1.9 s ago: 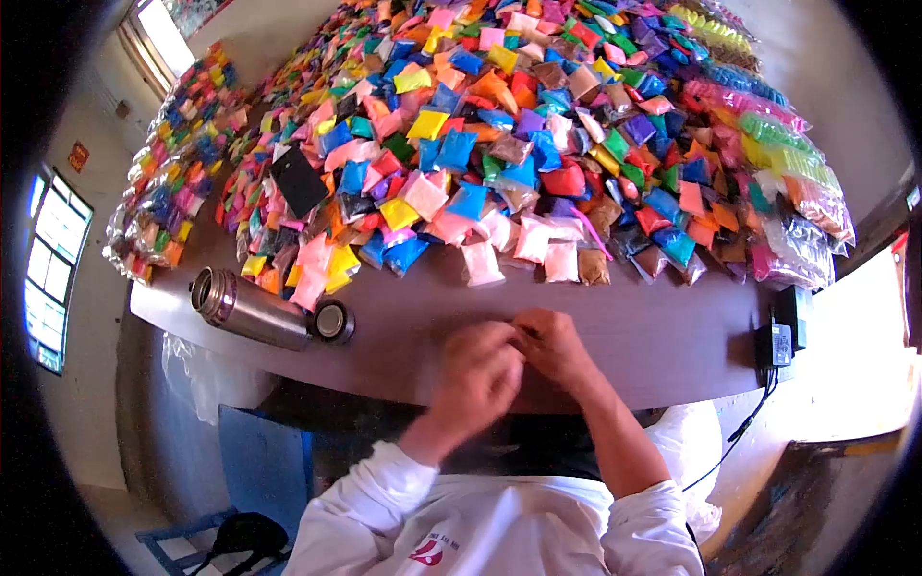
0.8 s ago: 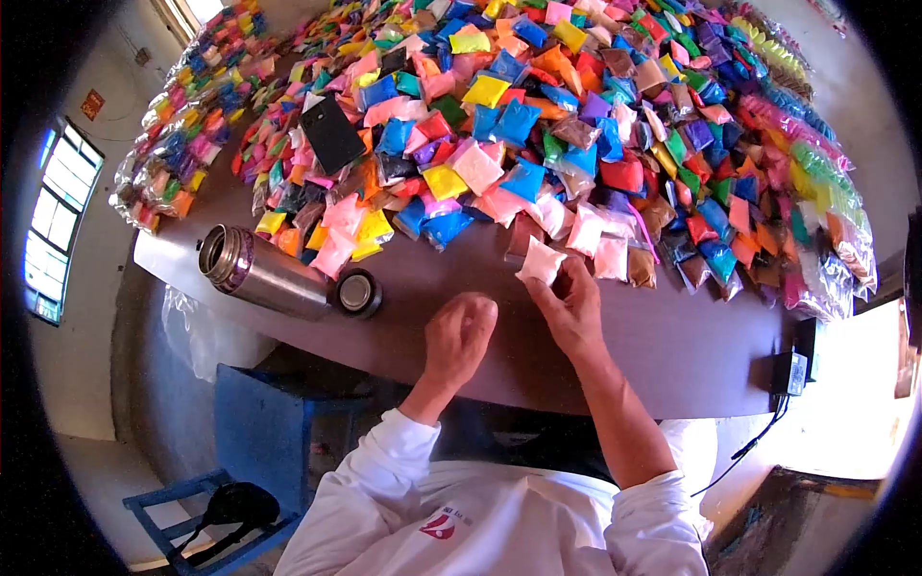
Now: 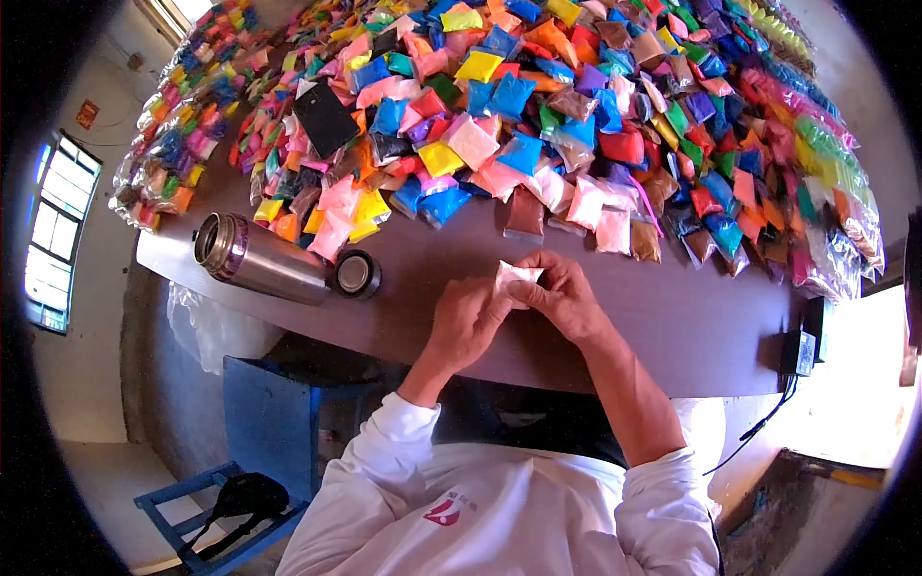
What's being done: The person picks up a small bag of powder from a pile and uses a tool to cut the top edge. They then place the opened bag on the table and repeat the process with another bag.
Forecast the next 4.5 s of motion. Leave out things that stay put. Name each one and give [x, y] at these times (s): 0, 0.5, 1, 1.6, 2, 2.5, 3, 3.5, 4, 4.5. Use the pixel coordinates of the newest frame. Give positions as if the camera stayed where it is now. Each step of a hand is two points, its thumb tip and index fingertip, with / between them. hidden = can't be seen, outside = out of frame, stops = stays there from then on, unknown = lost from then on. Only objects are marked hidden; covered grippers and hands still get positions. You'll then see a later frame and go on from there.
left hand: [509, 297]/[507, 293] [513, 298]/[507, 291] [504, 291]/[498, 292] [521, 297]/[503, 298] [499, 283]/[496, 301] [496, 293]/[499, 301] [502, 299]/[504, 294] [502, 301]/[504, 313] [505, 295]/[506, 312] [500, 301]/[504, 301]

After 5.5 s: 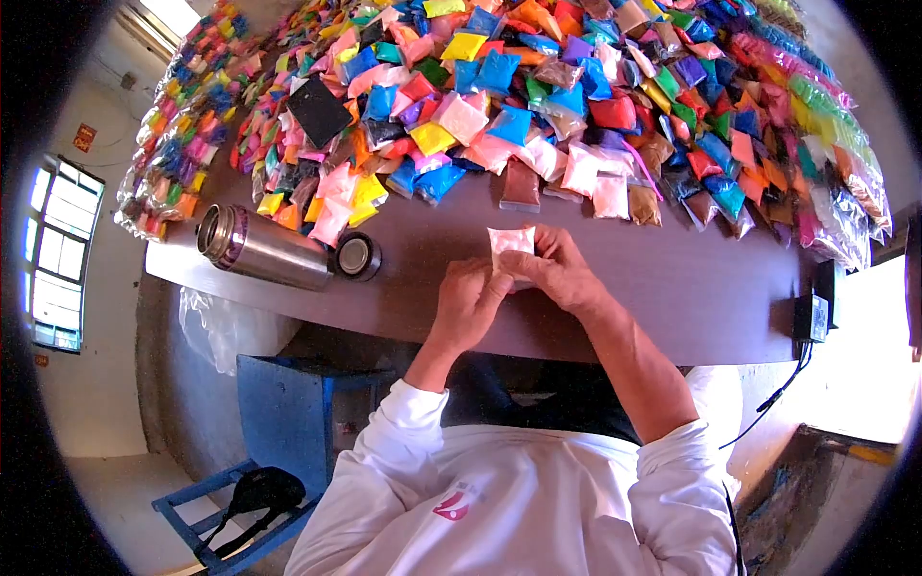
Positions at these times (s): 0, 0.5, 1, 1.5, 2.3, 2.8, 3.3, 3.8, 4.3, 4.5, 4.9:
pale peach powder bag: [511, 249] [512, 252] [512, 253] [540, 294] [549, 339] stops
pink plastic knife tool: [644, 171] [644, 171] [644, 171] [640, 162] [591, 300] [558, 346] [583, 328] [561, 322] [541, 336] [554, 318] [557, 339]
left hand: [507, 275]/[511, 272] [505, 275]/[508, 274] [496, 266]/[500, 282] [522, 301]/[543, 334] [540, 344]/[547, 376] [540, 348]/[549, 384] stops
right hand: [504, 256]/[499, 252] [505, 253]/[501, 252] [509, 244]/[505, 263] [658, 183]/[665, 177] [607, 316]/[607, 313] [574, 351]/[582, 354] [590, 333]/[598, 337] [576, 327]/[584, 329] [557, 338]/[570, 341] [567, 322]/[580, 325] [568, 341]/[578, 341]

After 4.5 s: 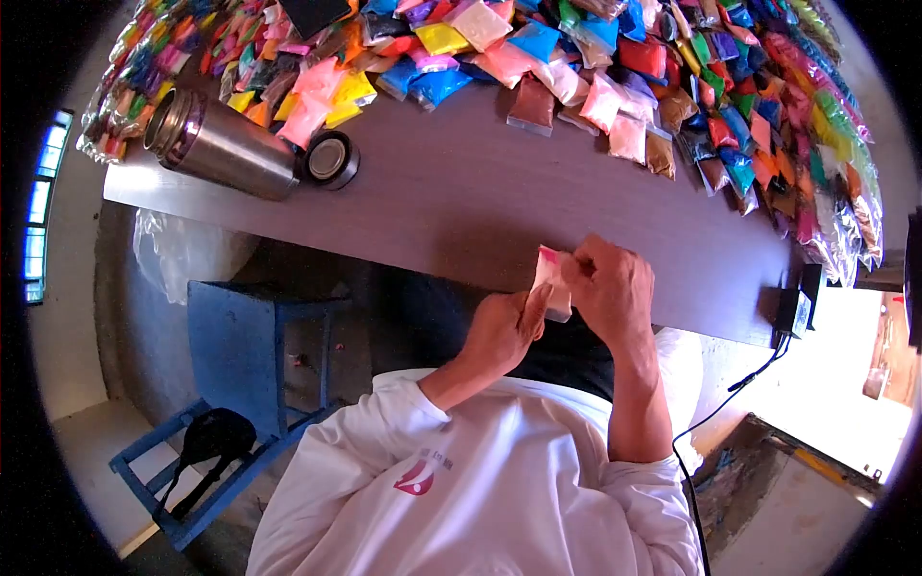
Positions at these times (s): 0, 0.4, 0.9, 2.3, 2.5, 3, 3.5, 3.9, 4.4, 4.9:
pink plastic knife tool: [550, 255] [552, 279] [576, 243] [554, 271] [592, 241] [546, 256] [535, 264] [536, 236] [548, 270] [526, 256]
right hand: [573, 260]/[586, 266] [574, 282]/[583, 283] [585, 257]/[593, 256] [570, 274]/[587, 283] [604, 250]/[615, 260] [563, 260]/[580, 267] [559, 266]/[574, 271] [559, 239]/[575, 245] [561, 270]/[582, 277] [549, 260]/[567, 261]

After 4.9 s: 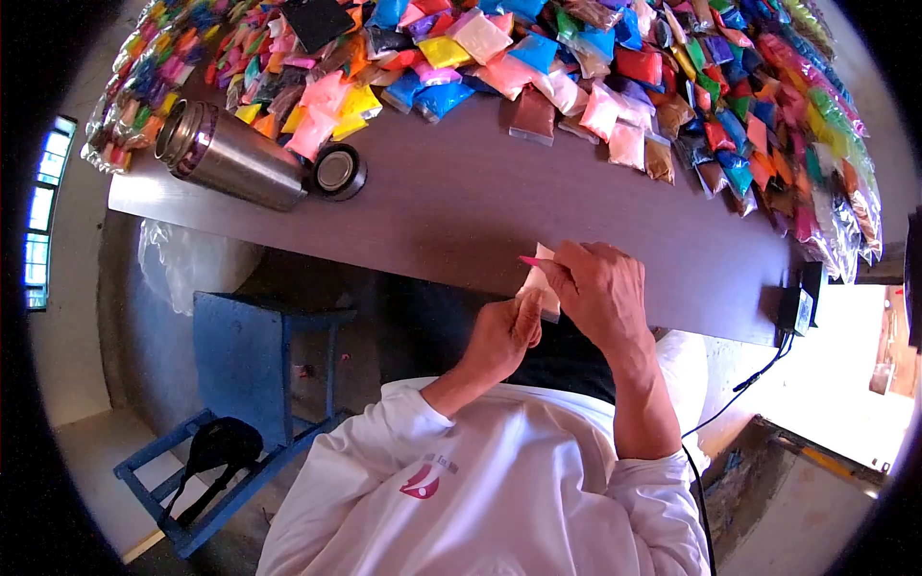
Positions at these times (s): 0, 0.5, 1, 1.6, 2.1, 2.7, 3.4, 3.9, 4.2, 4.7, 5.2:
pink plastic knife tool: [532, 262] [587, 219] [556, 253] [566, 236] [587, 246] [549, 274] [540, 270] [551, 259] [589, 244] [587, 246] [596, 227]
left hand: [540, 298]/[534, 335] [526, 294]/[522, 333] [536, 292]/[528, 331] [548, 310]/[542, 328] [532, 290]/[543, 331] [547, 292]/[544, 333] [546, 293]/[547, 328] [549, 288]/[551, 323] [540, 290]/[534, 332] stops
right hand: [553, 266]/[571, 266] [601, 226]/[610, 231] [572, 256]/[586, 264] [564, 255]/[571, 254] [579, 263]/[588, 260] [567, 280]/[585, 291] [560, 272]/[574, 279] [570, 263]/[582, 272] [602, 249]/[612, 262] [599, 253]/[611, 267] [608, 240]/[619, 251]

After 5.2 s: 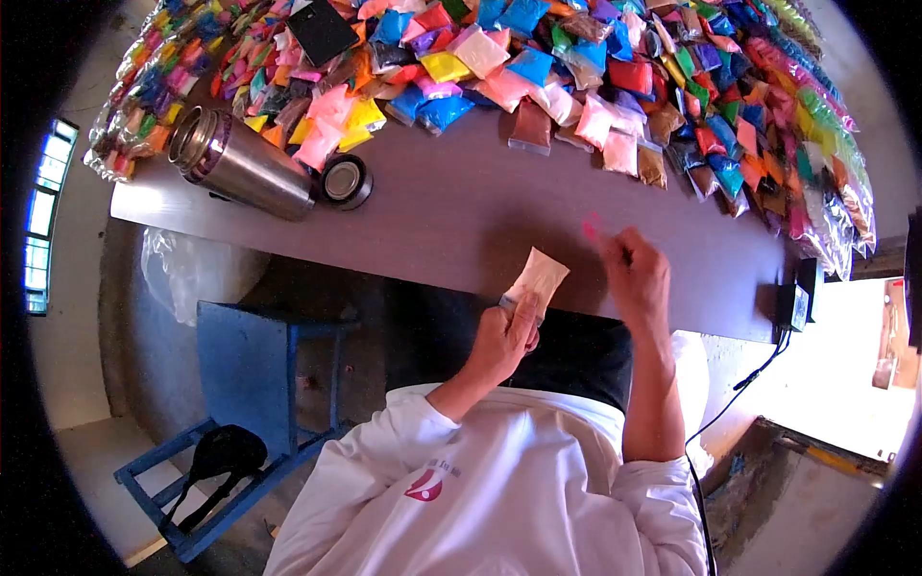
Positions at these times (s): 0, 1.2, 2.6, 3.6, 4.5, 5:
pale peach powder bag: [534, 282] [531, 280] [426, 184] stops
pink plastic knife tool: [592, 230] [525, 267] hidden [562, 156] [728, 132] [632, 156]
pale peach powder bag: [555, 102] [555, 102] [555, 102] [529, 159] [688, 139] [684, 147]
left hand: [533, 297]/[533, 335] [541, 295]/[541, 329] [494, 297]/[485, 318] [489, 300]/[479, 331] stops
right hand: [604, 243]/[615, 253] [547, 266]/[560, 270] [458, 155]/[462, 145] [558, 177]/[564, 199] [722, 137]/[716, 139] [632, 163]/[639, 153]

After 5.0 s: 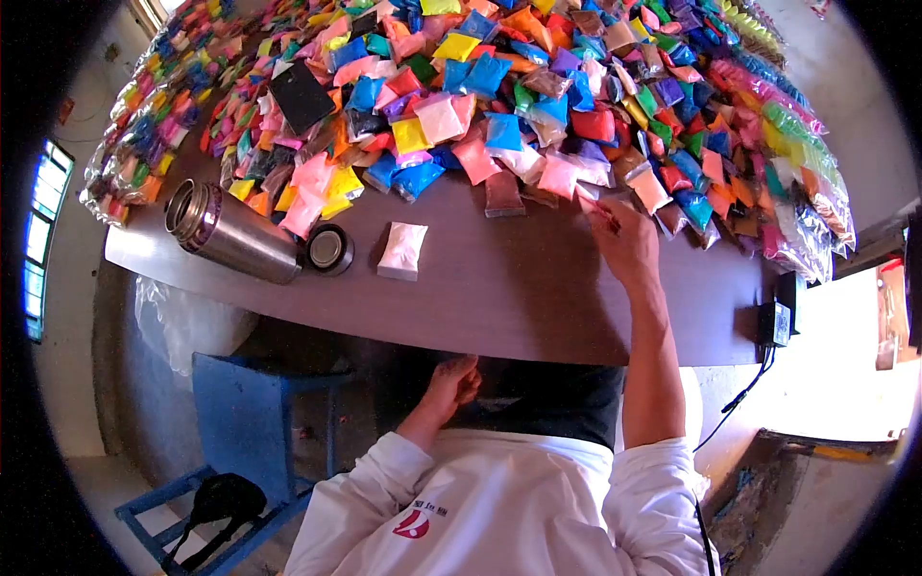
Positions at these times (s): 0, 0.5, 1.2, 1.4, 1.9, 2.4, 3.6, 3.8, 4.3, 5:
pink plastic knife tool: [595, 207] [569, 293] [568, 382] [562, 397] [569, 423] [568, 427] [548, 412] [549, 411] [556, 415] [562, 419]
pale peach powder bag: [588, 197] [549, 333] [537, 405] [534, 419] [532, 448] [530, 440] [531, 434] [532, 435] [519, 434] [532, 433]
left hand: [471, 355]/[465, 378] [495, 359]/[498, 388] [550, 424]/[543, 428] [545, 439]/[538, 440] [539, 469]/[528, 476] [530, 456]/[521, 475] [534, 458]/[525, 474] [530, 457]/[523, 477] [497, 442]/[504, 469] [504, 442]/[516, 468]
right hand: [595, 215]/[602, 203] [576, 305]/[563, 318] [550, 399]/[538, 396] [547, 413]/[534, 412] [561, 435]/[550, 434] [548, 439]/[542, 441] [535, 434]/[525, 435] [533, 435]/[522, 434] [546, 424]/[539, 423] [537, 437]/[535, 421]

